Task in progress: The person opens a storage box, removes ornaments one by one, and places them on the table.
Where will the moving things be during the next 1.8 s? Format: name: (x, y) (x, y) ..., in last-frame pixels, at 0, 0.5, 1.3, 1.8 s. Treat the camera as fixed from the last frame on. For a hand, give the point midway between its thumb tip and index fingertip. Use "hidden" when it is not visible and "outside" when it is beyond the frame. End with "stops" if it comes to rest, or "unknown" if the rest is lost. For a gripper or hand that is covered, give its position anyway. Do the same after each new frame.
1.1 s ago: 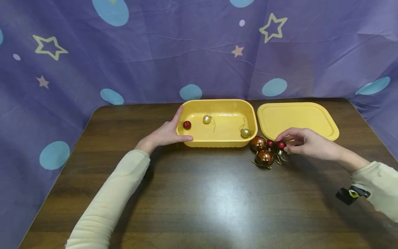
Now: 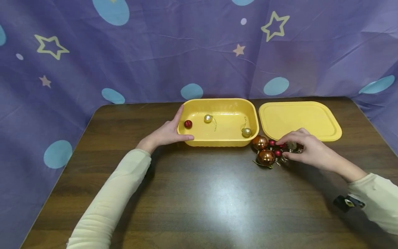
right hand: (276, 150) (281, 134) (248, 123) (225, 120)

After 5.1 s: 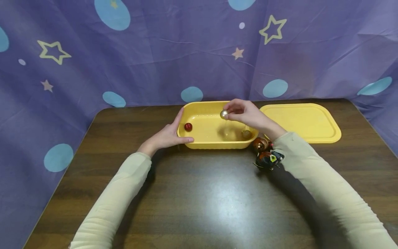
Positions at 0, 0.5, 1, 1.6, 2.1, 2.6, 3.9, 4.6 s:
small pale gold ball ornament: (224, 114) (243, 115) (260, 122) (278, 128) (295, 132) (293, 142) (289, 153) (288, 153)
right hand: (220, 113) (238, 112) (255, 119) (274, 126) (292, 129) (291, 140) (284, 155) (286, 152)

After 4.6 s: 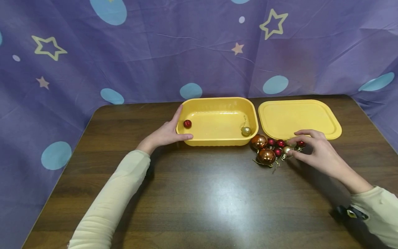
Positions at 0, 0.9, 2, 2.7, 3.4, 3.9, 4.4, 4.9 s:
small shiny red ball ornament: (187, 124) (187, 124) (187, 124) (187, 124) (187, 124) (187, 128) (189, 129) (195, 124)
right hand: (286, 149) (265, 129) (211, 128) (191, 127) (183, 124) (183, 128) (183, 131) (190, 126)

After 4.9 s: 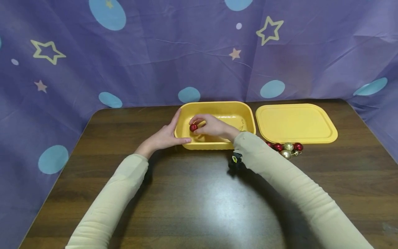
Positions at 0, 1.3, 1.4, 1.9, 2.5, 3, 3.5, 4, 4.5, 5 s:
small shiny red ball ornament: (193, 127) (220, 122) (223, 122) (239, 123) (256, 126) (272, 129) (284, 134) (296, 138) (300, 145) (299, 150)
right hand: (188, 129) (214, 123) (217, 122) (231, 122) (249, 125) (265, 128) (277, 133) (289, 136) (294, 145) (293, 150)

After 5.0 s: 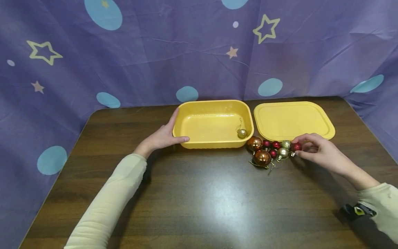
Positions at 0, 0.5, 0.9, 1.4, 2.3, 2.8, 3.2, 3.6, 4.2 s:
right hand: (291, 148) (288, 150) (288, 150) (289, 149) (274, 132) (261, 126) (247, 124) (235, 126) (222, 125)

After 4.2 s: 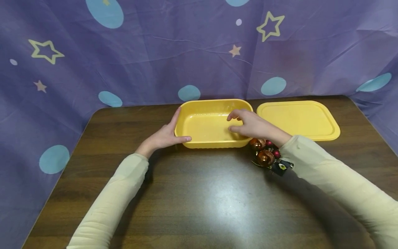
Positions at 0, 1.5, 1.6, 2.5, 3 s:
small gold ball ornament: hidden (221, 134) (219, 133) (226, 124) (240, 124)
right hand: (225, 124) (215, 134) (214, 133) (220, 124) (233, 123)

